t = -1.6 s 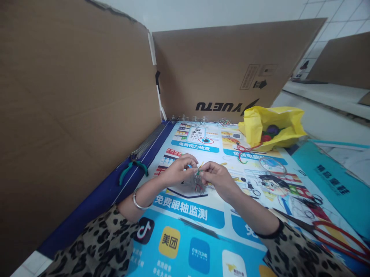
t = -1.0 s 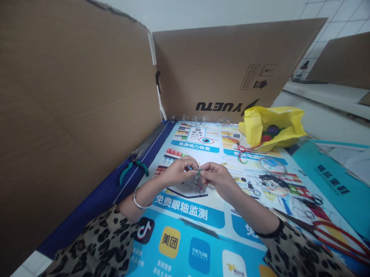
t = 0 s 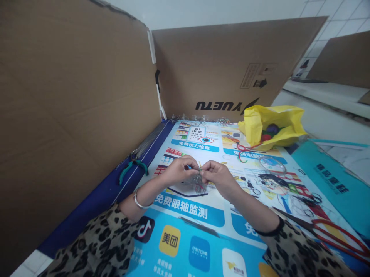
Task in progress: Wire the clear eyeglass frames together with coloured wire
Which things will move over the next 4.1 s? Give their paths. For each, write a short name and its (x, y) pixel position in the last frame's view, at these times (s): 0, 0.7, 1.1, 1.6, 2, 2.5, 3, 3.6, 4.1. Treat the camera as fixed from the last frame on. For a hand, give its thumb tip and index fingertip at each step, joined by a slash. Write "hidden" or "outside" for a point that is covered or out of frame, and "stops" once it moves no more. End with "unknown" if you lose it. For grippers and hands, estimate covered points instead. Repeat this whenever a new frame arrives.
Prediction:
left hand: (199, 172)/(198, 173) (197, 174)/(197, 174) (196, 173)/(197, 175) (196, 174)/(196, 175) (197, 173)/(196, 176) (198, 172)/(198, 173) (196, 172)/(196, 174) (190, 167)/(191, 169) (191, 166)/(193, 167)
right hand: (200, 172)/(203, 172) (200, 173)/(204, 172) (201, 174)/(202, 172) (203, 175)/(200, 174) (204, 175)/(200, 174) (205, 173)/(202, 174) (203, 173)/(201, 173) (204, 174)/(205, 177) (203, 166)/(201, 164)

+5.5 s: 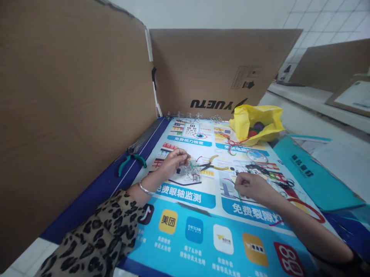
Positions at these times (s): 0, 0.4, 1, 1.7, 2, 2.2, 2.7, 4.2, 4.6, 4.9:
short green wire piece: (238, 190) (237, 175) (237, 178) (237, 176) (240, 177) (244, 179) (226, 182) (216, 172) (204, 168) (205, 168)
left hand: (187, 157)/(187, 156) (189, 163)/(188, 157) (188, 166)/(189, 161) (194, 169)/(195, 172) (195, 166)/(194, 171) (192, 161)/(191, 163) (226, 191)/(224, 185) (189, 170)/(191, 169) (187, 170)/(190, 165) (193, 170)/(193, 165)
right hand: (238, 188)/(239, 189) (236, 175)/(236, 173) (236, 172)/(233, 173) (236, 174)/(236, 175) (240, 174)/(238, 174) (245, 177)/(242, 175) (231, 185)/(228, 180) (216, 173)/(212, 178) (204, 169)/(202, 173) (204, 174)/(204, 181)

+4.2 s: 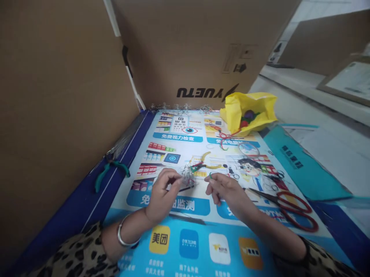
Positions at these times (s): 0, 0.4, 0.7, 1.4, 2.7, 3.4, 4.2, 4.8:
short green wire piece: (210, 178) (196, 172) (197, 173) (200, 177) (193, 169) (207, 167) stops
left hand: (179, 181)/(181, 180) (178, 178)/(180, 171) (184, 176)/(184, 171) (182, 170)/(181, 177) (178, 170)/(181, 169) (172, 167)/(175, 171) (175, 170)/(173, 170) (178, 178)/(184, 176)
right hand: (209, 180)/(206, 185) (196, 174)/(194, 178) (196, 181)/(196, 188) (197, 179)/(192, 183) (198, 178)/(193, 178) (209, 169)/(212, 172) stops

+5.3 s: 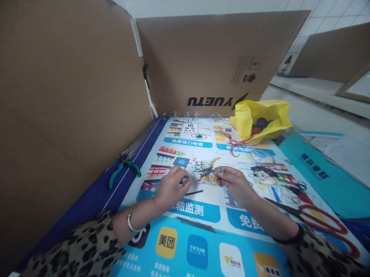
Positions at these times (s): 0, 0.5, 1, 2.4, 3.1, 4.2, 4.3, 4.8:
bunch of clear frames with coloured wire: (198, 172) (197, 171) (199, 172) (200, 173) (201, 176) (206, 174) stops
left hand: (190, 181)/(189, 180) (187, 176)/(189, 178) (191, 177)/(189, 182) (189, 176)/(189, 170) (192, 180)/(195, 180) (201, 180)/(204, 180) (199, 179)/(202, 179) (202, 176)/(206, 183)

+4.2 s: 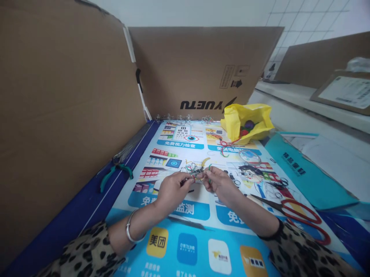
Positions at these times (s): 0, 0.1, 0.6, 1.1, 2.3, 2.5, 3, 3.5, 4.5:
bunch of clear frames with coloured wire: (196, 174) (196, 173) (195, 172) (195, 176) (196, 175) (194, 176) (197, 174) (192, 170) (189, 166)
short green wire piece: (208, 169) (208, 169) (206, 169) (203, 171) (204, 173) (198, 178) (203, 174) (209, 167) (202, 171)
left hand: (191, 180)/(194, 180) (189, 179)/(193, 179) (191, 176)/(196, 182) (194, 174)/(192, 176) (193, 183)/(195, 187) (195, 189)/(198, 189) (191, 186)/(194, 186) (188, 179)/(191, 179) (186, 171)/(179, 168)
right hand: (205, 170)/(207, 174) (205, 170)/(207, 174) (205, 171)/(205, 175) (203, 173)/(202, 178) (205, 176)/(198, 178) (201, 182)/(195, 181) (203, 178)/(202, 182) (210, 169)/(205, 169) (205, 174)/(202, 176)

